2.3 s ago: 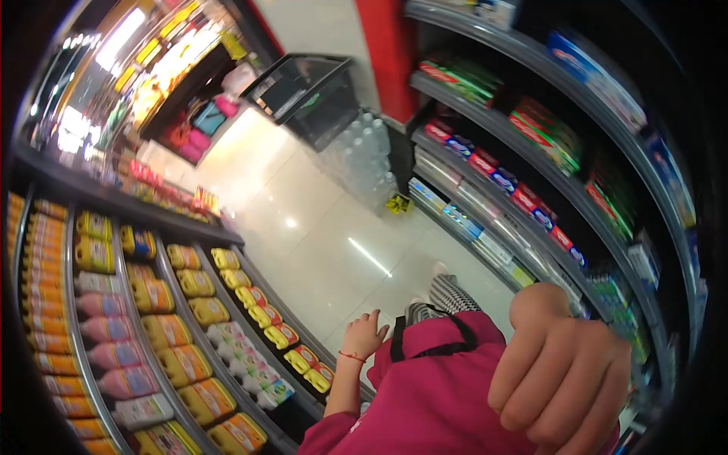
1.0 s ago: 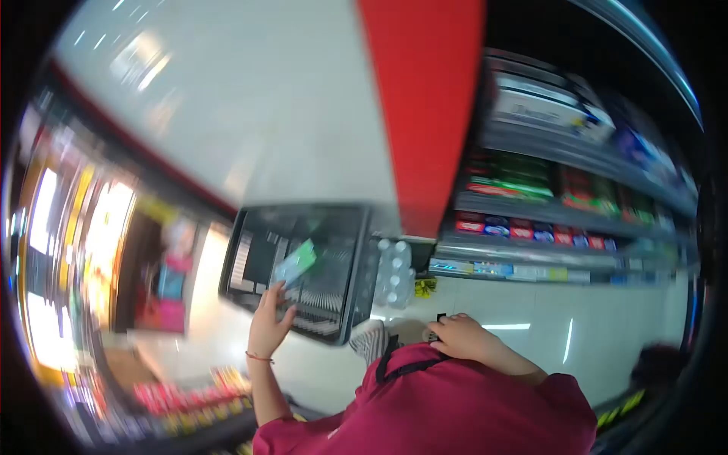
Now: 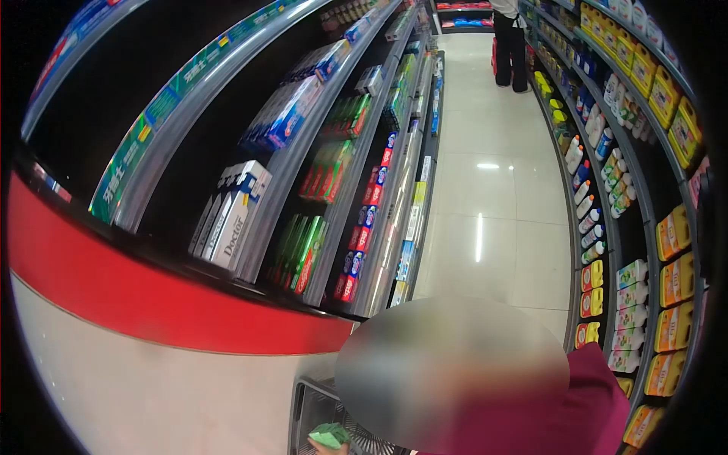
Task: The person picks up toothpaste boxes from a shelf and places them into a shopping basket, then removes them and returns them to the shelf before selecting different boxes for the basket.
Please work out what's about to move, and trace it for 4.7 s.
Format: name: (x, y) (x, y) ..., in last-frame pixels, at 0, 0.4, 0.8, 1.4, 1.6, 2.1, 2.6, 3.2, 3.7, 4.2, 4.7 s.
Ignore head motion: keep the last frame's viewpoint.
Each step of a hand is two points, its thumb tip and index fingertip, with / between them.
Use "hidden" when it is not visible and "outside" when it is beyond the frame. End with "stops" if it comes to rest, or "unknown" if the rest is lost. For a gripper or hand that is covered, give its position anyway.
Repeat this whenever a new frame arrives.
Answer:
green and white toothpaste boxes: (330, 436) (317, 410) (429, 299) (503, 191) (486, 149) (446, 79) (392, 35) (389, 44) (388, 48) stops
left hand: (346, 442)/(310, 437) (359, 418)/(289, 420) (494, 252)/(448, 228) (523, 168)/(519, 173) (496, 140)/(495, 144) (434, 84)/(427, 90) (386, 43)/(376, 46) (387, 49)/(378, 54) (382, 56)/(377, 59) (379, 61)/(378, 64) (380, 62)/(378, 66)
right hand: (440, 392)/(435, 379) (463, 340)/(450, 330) (524, 193)/(506, 176) (530, 165)/(524, 167) (524, 131)/(521, 136) (454, 70)/(451, 75) (397, 32)/(391, 33) (383, 46)/(379, 45) (384, 46)/(381, 48) stops

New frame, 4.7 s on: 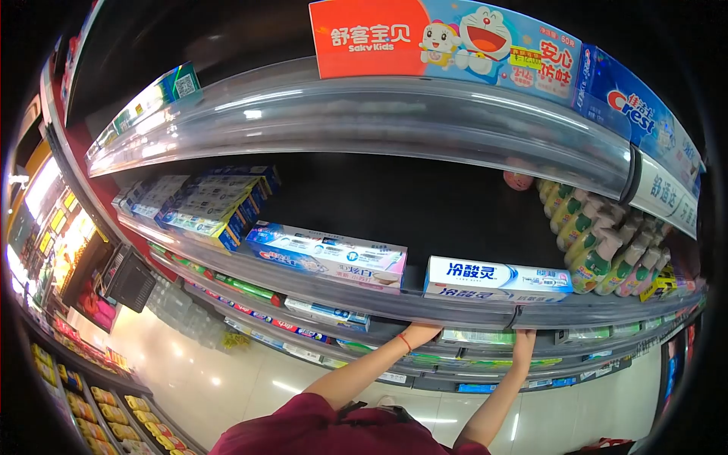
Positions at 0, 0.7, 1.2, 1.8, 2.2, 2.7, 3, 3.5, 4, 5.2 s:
left hand: (446, 319)/(443, 315) (453, 374)/(463, 361) (293, 436)/(294, 433) (279, 435)/(282, 433) outside outside (183, 423)/(187, 425) (191, 359)/(192, 360) unknown
right hand: (516, 323)/(519, 315) (526, 320)/(535, 311) (484, 405)/(478, 409) (356, 410)/(357, 410) (265, 445)/(269, 444) (227, 402)/(231, 405) (214, 367)/(219, 371) (246, 387)/(252, 384) unknown

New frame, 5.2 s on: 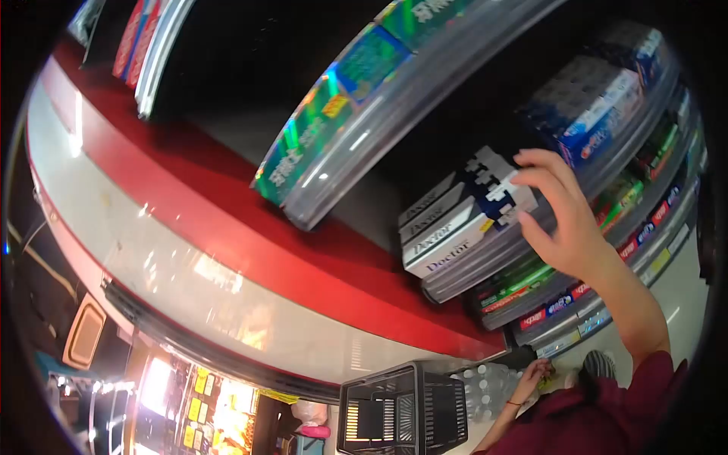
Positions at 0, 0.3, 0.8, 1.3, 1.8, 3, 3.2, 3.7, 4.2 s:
white Doctor toothpaste boxes: (472, 233) (472, 233) (458, 232) (458, 229) (453, 213) (473, 411) (408, 416) (413, 411) (432, 397)
left hand: (539, 369)/(544, 362) (491, 346)/(491, 340) (445, 270)/(391, 255) (443, 259)/(381, 247) (449, 267)/(371, 255) (471, 429)/(444, 407) (412, 434)/(382, 416) (419, 419)/(409, 404) (432, 395)/(430, 386)
right hand: (528, 214)/(523, 183) (499, 191)/(500, 155) (491, 183)/(488, 152) (495, 215)/(485, 151) (501, 222)/(490, 130) (489, 422)/(462, 403) (495, 406)/(474, 383) (538, 401)/(528, 392) (545, 400)/(539, 390)

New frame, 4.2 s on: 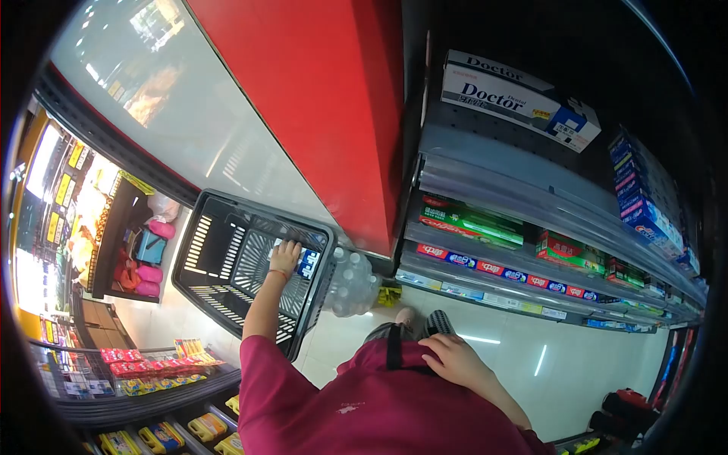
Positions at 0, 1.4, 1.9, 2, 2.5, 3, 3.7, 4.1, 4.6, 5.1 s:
white Doctor toothpaste boxes: (519, 102) (519, 102) (518, 96) (517, 98) (537, 92) (447, 297) (254, 338) (269, 270) (300, 252) (296, 254)
left hand: (296, 256)/(299, 245) (330, 285)/(309, 249) (369, 335)/(367, 304) (385, 344)/(388, 317) (265, 350)/(253, 336) (258, 379)/(236, 366) (251, 351)/(247, 332) (271, 284)/(271, 266) (300, 263)/(306, 247) (280, 307)/(278, 274)
right hand: (426, 359)/(424, 344) (423, 338)/(417, 321) (581, 149)/(586, 101) (574, 145)/(576, 92) (598, 133)/(607, 99) (505, 323)/(525, 303) (288, 358)/(290, 339) (279, 363)/(277, 351) (280, 361)/(279, 347) (281, 357)/(278, 338)

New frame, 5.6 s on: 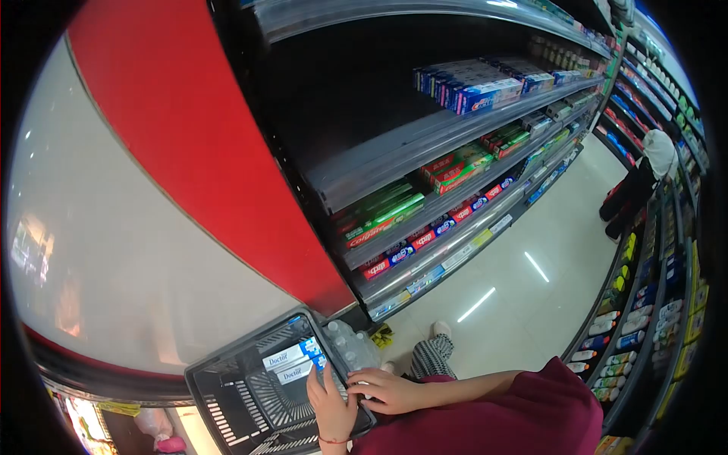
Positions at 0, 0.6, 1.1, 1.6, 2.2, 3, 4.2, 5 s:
blue Crest toothpaste boxes: (489, 96) (489, 96) (489, 96) (489, 96) (489, 96) (490, 95) (477, 288) (354, 373)
left hand: (350, 391)/(327, 367) (393, 358)/(364, 333) (467, 282)/(449, 252) (467, 306)/(445, 295) (494, 267)/(477, 251) (478, 105)/(437, 70) (458, 304)/(439, 308) (337, 397)/(302, 414)
right hand: (365, 404)/(350, 391) (416, 355)/(401, 344) (475, 282)/(466, 268) (523, 119)/(525, 107) (499, 78)/(493, 73) (499, 78)/(492, 73) (499, 266)/(481, 260) (394, 347)/(374, 332)

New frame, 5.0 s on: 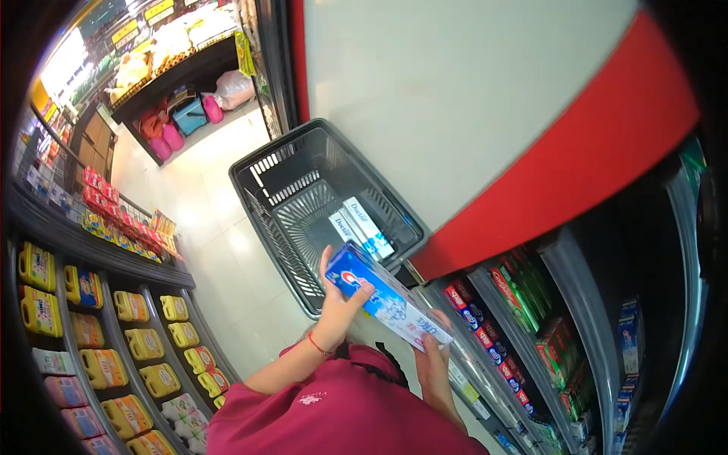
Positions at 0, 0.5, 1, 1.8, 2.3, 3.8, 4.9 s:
blue Crest toothpaste boxes: (388, 298) (306, 224) (334, 244) (323, 243) (328, 240) (453, 349) hidden
blue Crest toothpaste boxes: (631, 338) (631, 338) (631, 338) hidden hidden (632, 336) (613, 360)
left hand: (370, 287)/(333, 250) (311, 225)/(285, 203) (336, 235)/(334, 242) (326, 257)/(328, 264) (333, 253)/(332, 260) (626, 336)/(645, 290) (591, 376)/(622, 299)
right hand: (428, 335)/(432, 312) (322, 305)/(342, 273) (335, 306)/(351, 286) (333, 311)/(347, 294) (336, 311)/(347, 292) (630, 363)/(649, 346) (609, 400)/(638, 374)

